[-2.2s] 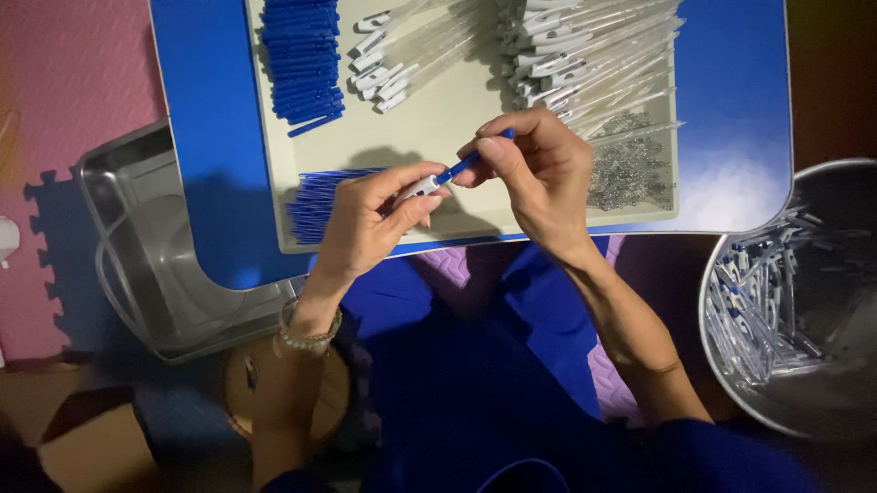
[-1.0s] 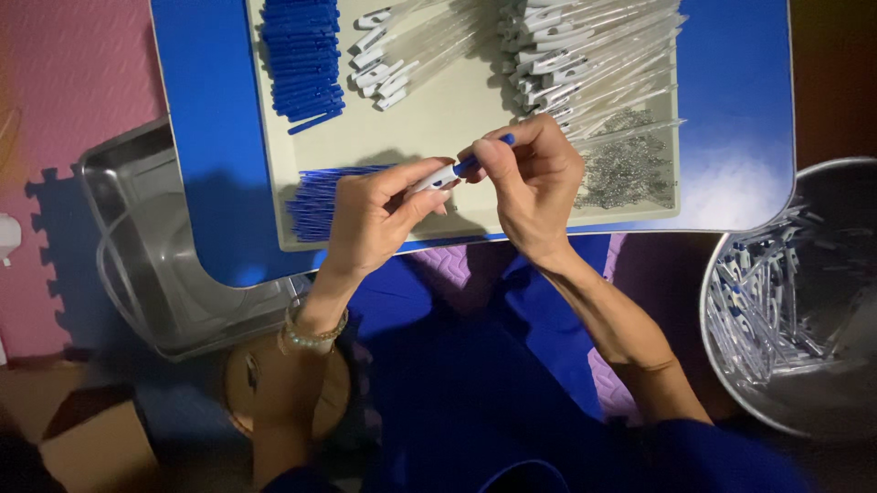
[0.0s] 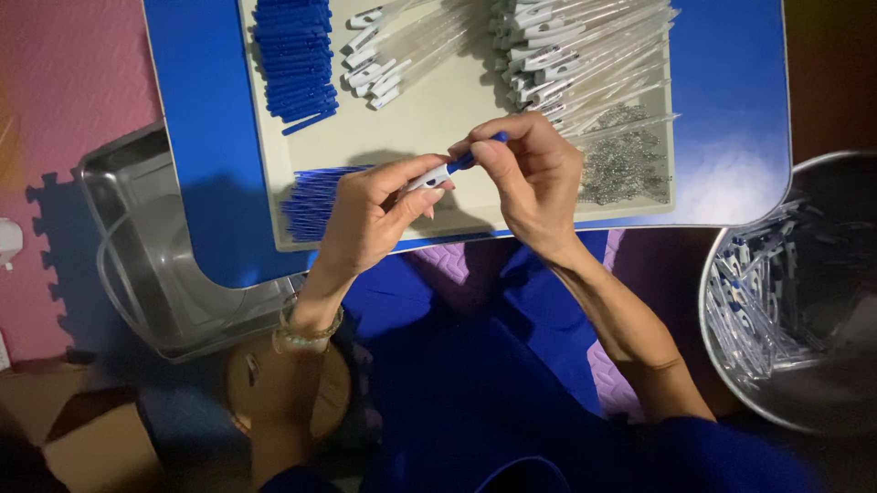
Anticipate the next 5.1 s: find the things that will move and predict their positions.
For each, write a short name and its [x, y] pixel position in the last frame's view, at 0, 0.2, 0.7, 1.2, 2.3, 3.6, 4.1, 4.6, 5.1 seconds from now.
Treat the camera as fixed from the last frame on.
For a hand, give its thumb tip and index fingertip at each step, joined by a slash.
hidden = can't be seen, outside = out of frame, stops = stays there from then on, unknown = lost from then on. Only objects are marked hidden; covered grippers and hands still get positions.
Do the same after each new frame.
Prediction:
clear pen barrel with white clip: [417, 185] [417, 186] [420, 191] [427, 179] [459, 172] [471, 189] [472, 182] [460, 177] [468, 181]
left hand: [444, 192]/[451, 164] [445, 192]/[450, 168] [449, 199]/[453, 170] [448, 186]/[452, 156] [466, 181]/[477, 153] [464, 189]/[484, 195] [474, 192]/[488, 187] [477, 188]/[473, 203] [485, 191]/[489, 180]
right hand: [470, 144]/[473, 135] [463, 148]/[465, 135] [478, 144]/[492, 142] [478, 158]/[474, 146] [492, 165]/[480, 142] [491, 161]/[478, 163] [498, 145]/[495, 145] [482, 151]/[486, 144] [502, 142]/[492, 147]

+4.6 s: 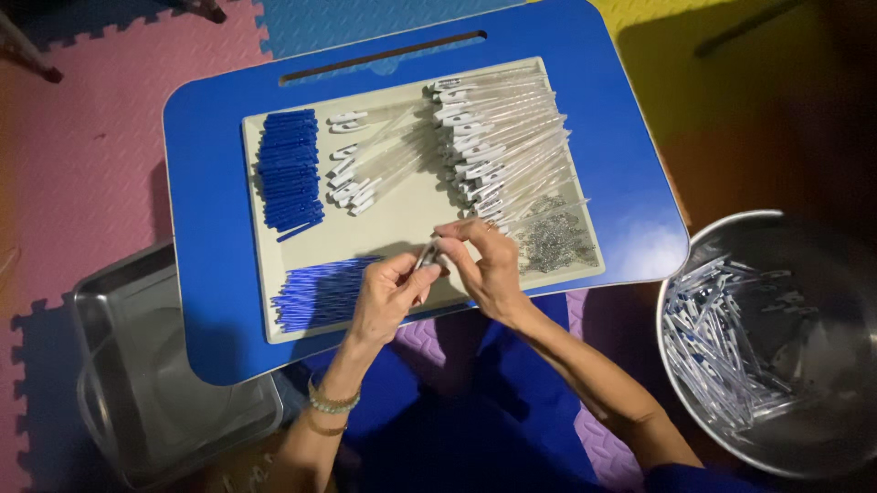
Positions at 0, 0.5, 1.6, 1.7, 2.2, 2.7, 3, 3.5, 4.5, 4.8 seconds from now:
clear pen barrel with white clip: [423, 260] [429, 262] [554, 263] [663, 268] hidden hidden hidden hidden hidden hidden
blue ink refill: hidden hidden hidden hidden hidden [344, 258] [343, 258] [361, 265] [362, 267] [369, 273]
small metal spring: hidden hidden hidden [400, 282] [400, 282] [404, 270] [407, 262] [396, 261] [399, 266] [391, 274]
left hand: [438, 268]/[437, 281] [444, 270]/[447, 261] [447, 276]/[458, 258] [394, 260]/[399, 237] [357, 262]/[355, 253] [358, 256]/[353, 253] [354, 254]/[355, 250] [364, 264]/[372, 260] [361, 266]/[365, 269] [378, 271]/[377, 275]
right hand: [437, 238]/[440, 233] [452, 230]/[445, 235] [577, 243]/[566, 238] [682, 252]/[675, 252] [660, 278]/[669, 264] [409, 286]/[412, 278] [417, 269]/[415, 261] [406, 263]/[404, 263] [410, 267]/[408, 265] [399, 275]/[397, 271]

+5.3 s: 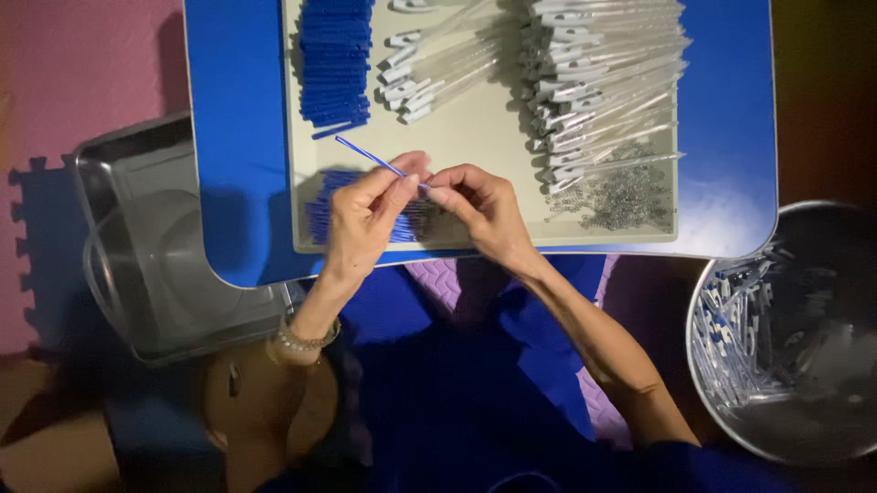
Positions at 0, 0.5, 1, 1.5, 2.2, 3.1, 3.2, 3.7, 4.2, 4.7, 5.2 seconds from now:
blue ink refill: [384, 163] [304, 134] [285, 123] [291, 113] [297, 153] hidden hidden hidden hidden hidden hidden
small metal spring: [425, 188] [365, 148] [356, 135] hidden hidden hidden hidden hidden hidden hidden hidden
clear pen barrel with white clip: [449, 95] [448, 88] [430, 143] [412, 164] [262, 143] [351, 171] [373, 178] [397, 194] [408, 204] [422, 208] [425, 208]
blue pen plunger: [338, 129] hidden hidden hidden [327, 125] [436, 105] [444, 111] [449, 150] [455, 164] [456, 177] [458, 178]
left hand: [409, 179]/[411, 152] [337, 140]/[341, 125] [324, 125]/[324, 109] [331, 119]/[326, 99] [257, 125]/[258, 89] [371, 169]/[374, 132] [388, 176]/[394, 143] [408, 193]/[422, 167] [422, 200]/[439, 179] [431, 202]/[445, 186] [437, 203]/[451, 188]
right hand: [437, 190]/[433, 186] [461, 102]/[446, 82] [407, 146]/[403, 132] [393, 157]/[386, 141] [339, 139]/[333, 113] [426, 107]/[422, 81] [439, 109]/[433, 98] [440, 158]/[440, 141] [453, 169]/[448, 150] [458, 174]/[448, 170] [453, 179]/[458, 165]

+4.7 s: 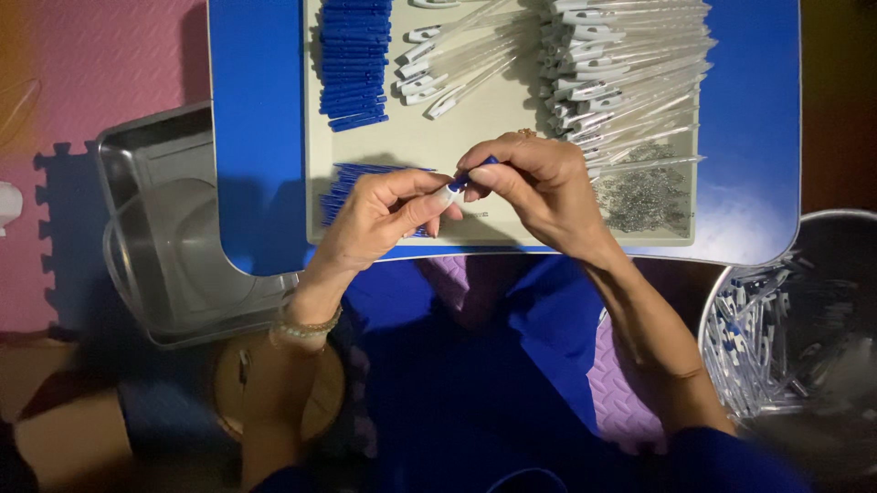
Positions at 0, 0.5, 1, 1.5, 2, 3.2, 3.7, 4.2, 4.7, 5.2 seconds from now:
blue pen plunger: [473, 174] [475, 175] [474, 174] [474, 163] [473, 146] hidden hidden hidden hidden hidden
small metal spring: [476, 215] [476, 215] hidden hidden hidden [479, 214] [362, 176] [396, 179] [415, 186] [405, 185]
blue ink refill: hidden hidden hidden hidden hidden hidden [391, 165] [464, 106] [463, 128] [397, 139]
left hand: [447, 197]/[461, 182] [453, 199]/[467, 185] [457, 188]/[479, 176] [455, 201]/[480, 177] [454, 186]/[477, 191] [479, 213]/[476, 209] [360, 184]/[366, 175] [391, 186]/[394, 172] [416, 192]/[414, 174] [411, 193]/[411, 184]
right hand: [475, 170]/[466, 166] [470, 176]/[475, 162] [474, 180]/[467, 164] [497, 171]/[480, 143] [516, 169]/[494, 134] [552, 196]/[555, 180] [417, 167]/[420, 161] [440, 134]/[442, 131] [431, 156]/[438, 150] [486, 112]/[463, 85]

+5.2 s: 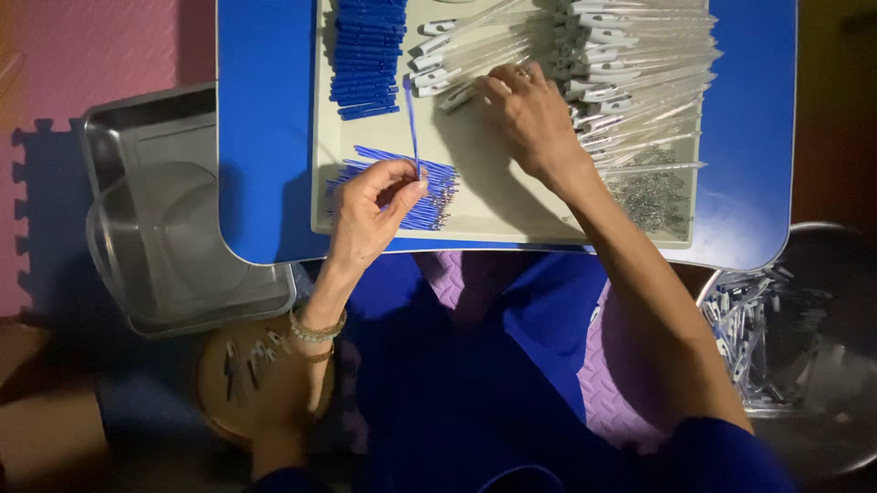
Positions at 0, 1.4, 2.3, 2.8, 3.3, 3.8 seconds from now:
clear pen barrel with white clip: [485, 82] [428, 144] [373, 151] [424, 179] [423, 180] [430, 184]
blue pen plunger: hidden hidden [437, 98] [478, 129] [477, 136] [470, 148]
left hand: [423, 186]/[423, 177] [416, 133]/[403, 89] [381, 152]/[383, 120] [443, 178]/[443, 147] [436, 180]/[440, 153] [440, 186]/[447, 161]
right hand: [497, 110]/[475, 81] [420, 157]/[423, 135] [426, 115]/[426, 89] [447, 154]/[463, 148] [445, 160]/[452, 148] [475, 143]/[466, 138]

